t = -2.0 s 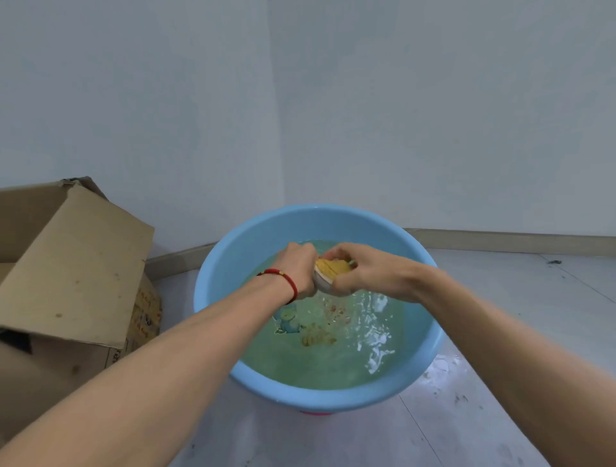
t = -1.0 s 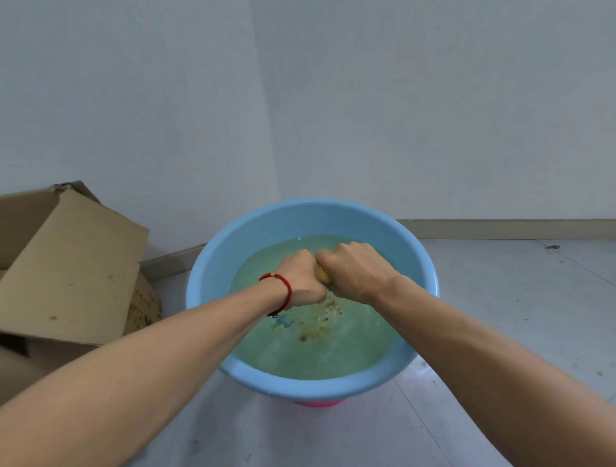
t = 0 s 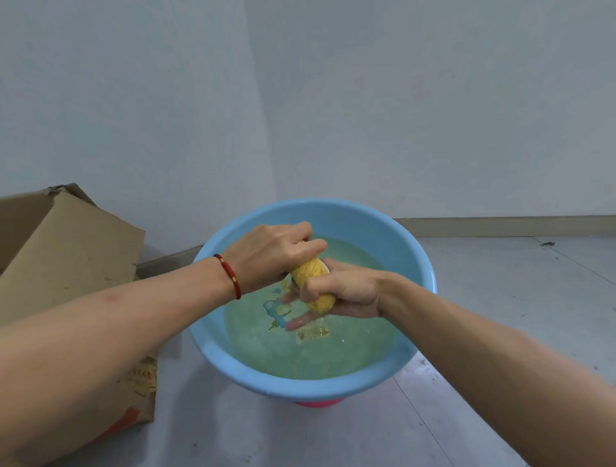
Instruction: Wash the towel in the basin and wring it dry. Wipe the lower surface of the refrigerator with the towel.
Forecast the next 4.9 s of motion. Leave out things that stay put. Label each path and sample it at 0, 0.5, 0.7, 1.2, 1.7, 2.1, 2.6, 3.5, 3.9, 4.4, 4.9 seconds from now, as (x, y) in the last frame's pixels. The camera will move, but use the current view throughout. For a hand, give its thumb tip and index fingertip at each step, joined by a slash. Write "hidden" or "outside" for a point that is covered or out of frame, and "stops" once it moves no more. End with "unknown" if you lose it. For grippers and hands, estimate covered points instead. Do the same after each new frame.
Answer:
yellow and grey towel: (312, 280) (302, 279) (308, 281) (358, 252) outside outside hidden hidden hidden hidden hidden
left hand: (298, 249)/(309, 249) (277, 271)/(287, 272) (287, 289)/(292, 291) (363, 278)/(352, 265) outside outside unknown
right hand: (297, 306)/(279, 290) (307, 288)/(306, 284) (322, 277)/(313, 263) (365, 270)/(364, 239) outside outside unknown

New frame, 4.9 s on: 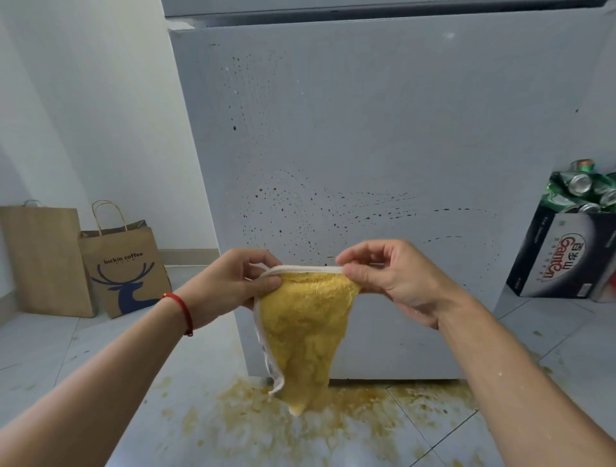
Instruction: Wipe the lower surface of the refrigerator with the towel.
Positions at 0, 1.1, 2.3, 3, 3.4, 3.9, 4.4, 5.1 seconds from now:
yellow and grey towel: (302, 327) (338, 394) (311, 353) (316, 320) (321, 293) (327, 223) (222, 60) (253, 58)
left hand: (282, 278)/(283, 279) (307, 369)/(311, 376) (266, 355)/(295, 303) (289, 300)/(290, 295) (277, 252)/(292, 267) (219, 184)/(217, 177) (167, 165)/(163, 146) (199, 42)/(196, 12)
right hand: (345, 273)/(338, 264) (350, 362)/(341, 361) (337, 320)/(329, 301) (349, 299)/(346, 312) (355, 245)/(324, 265) (386, 179)/(329, 182) (195, 98)/(197, 39) (217, 109)/(199, 30)

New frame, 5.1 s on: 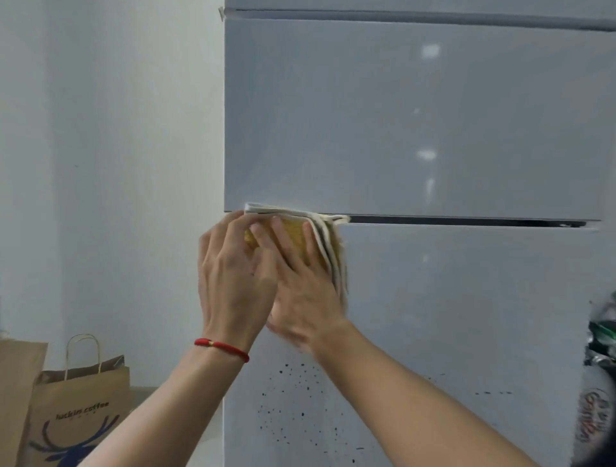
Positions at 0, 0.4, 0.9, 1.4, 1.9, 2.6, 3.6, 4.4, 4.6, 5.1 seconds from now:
yellow and grey towel: (296, 246) (462, 246) (470, 241) (551, 288) (546, 310) (265, 292) (374, 305) (377, 331) (447, 333) (259, 288)
left hand: (257, 243)/(258, 218) (352, 260)/(358, 223) (431, 283)/(437, 232) (354, 312)/(362, 272) (318, 346)/(331, 304) (239, 352)/(215, 307) (213, 353)/(215, 317) (248, 380)/(246, 342) (264, 384)/(266, 344) (207, 369)/(197, 345)
right hand: (254, 285)/(253, 226) (422, 277)/(435, 224) (430, 277)/(438, 221) (515, 264)/(568, 253) (504, 309)/(557, 279) (265, 348)/(230, 292) (337, 332)/(347, 279) (345, 360)/(344, 312) (405, 341)/(435, 300) (233, 337)/(209, 289)

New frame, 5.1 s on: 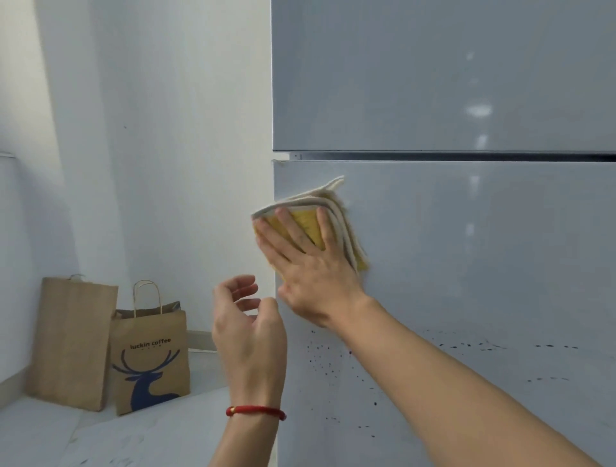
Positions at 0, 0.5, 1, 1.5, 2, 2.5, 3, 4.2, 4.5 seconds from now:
yellow and grey towel: (308, 231) (418, 214) (388, 264) outside outside (350, 287) (464, 299) (615, 348) (382, 293)
left hand: (264, 299)/(254, 277) (251, 300)/(243, 278) (352, 317)/(356, 276) (415, 355)/(430, 288) (372, 358)/(384, 305) (289, 340)/(299, 318) (257, 332)/(257, 299) (299, 357)/(287, 316) (264, 350)/(253, 319)
right hand: (284, 277)/(261, 230) (367, 237)/(390, 176) (367, 295)/(351, 252) outside outside (308, 303)/(323, 262) (421, 288)/(475, 267) (578, 322)/outside (340, 309)/(361, 268)

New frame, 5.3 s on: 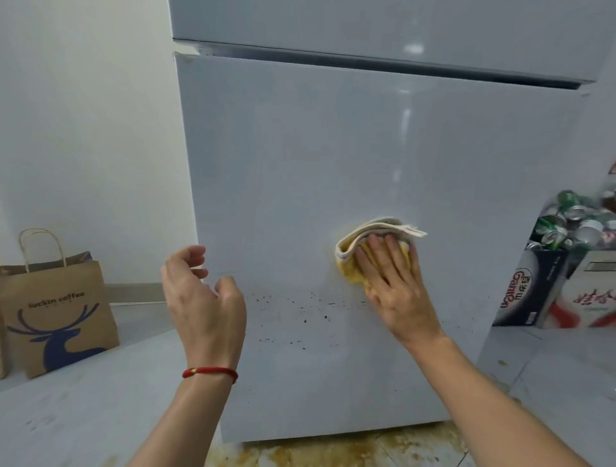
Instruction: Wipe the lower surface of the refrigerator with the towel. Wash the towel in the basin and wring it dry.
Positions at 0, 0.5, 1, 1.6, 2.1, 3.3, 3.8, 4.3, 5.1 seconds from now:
yellow and grey towel: (375, 249) (496, 272) (196, 306) outside hidden hidden hidden hidden hidden
left hand: (219, 277)/(202, 248) (208, 287)/(197, 255) (107, 315)/(99, 286) outside unknown
right hand: (379, 273)/(368, 242) (483, 272)/(513, 244) (199, 330)/(185, 299) (7, 426)/outside outside unknown

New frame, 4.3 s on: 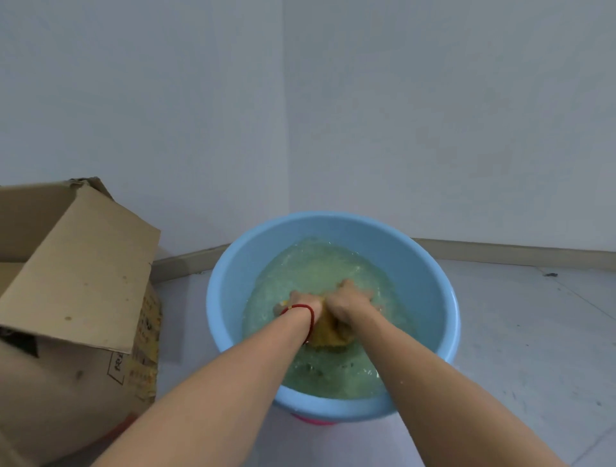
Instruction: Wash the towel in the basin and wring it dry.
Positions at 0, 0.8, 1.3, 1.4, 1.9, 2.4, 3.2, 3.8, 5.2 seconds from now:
yellow and grey towel: (327, 325) (328, 320) (327, 308) (324, 316) (330, 312) (318, 300) (323, 316) (318, 299) (343, 252)
left hand: (312, 296)/(301, 299) (298, 284)/(292, 300) (303, 297)/(306, 306) (296, 292)/(300, 307) (327, 288)/(323, 314) (306, 288)/(319, 297) (315, 288)/(319, 306) (310, 280)/(318, 301) (352, 224)/(343, 221)
right hand: (338, 299)/(344, 292) (336, 291)/(327, 304) (347, 274)/(362, 277) (348, 279)/(358, 280) (331, 276)/(340, 290) (318, 274)/(319, 291) (318, 273)/(328, 288) (320, 270)/(316, 289) (364, 247)/(355, 222)

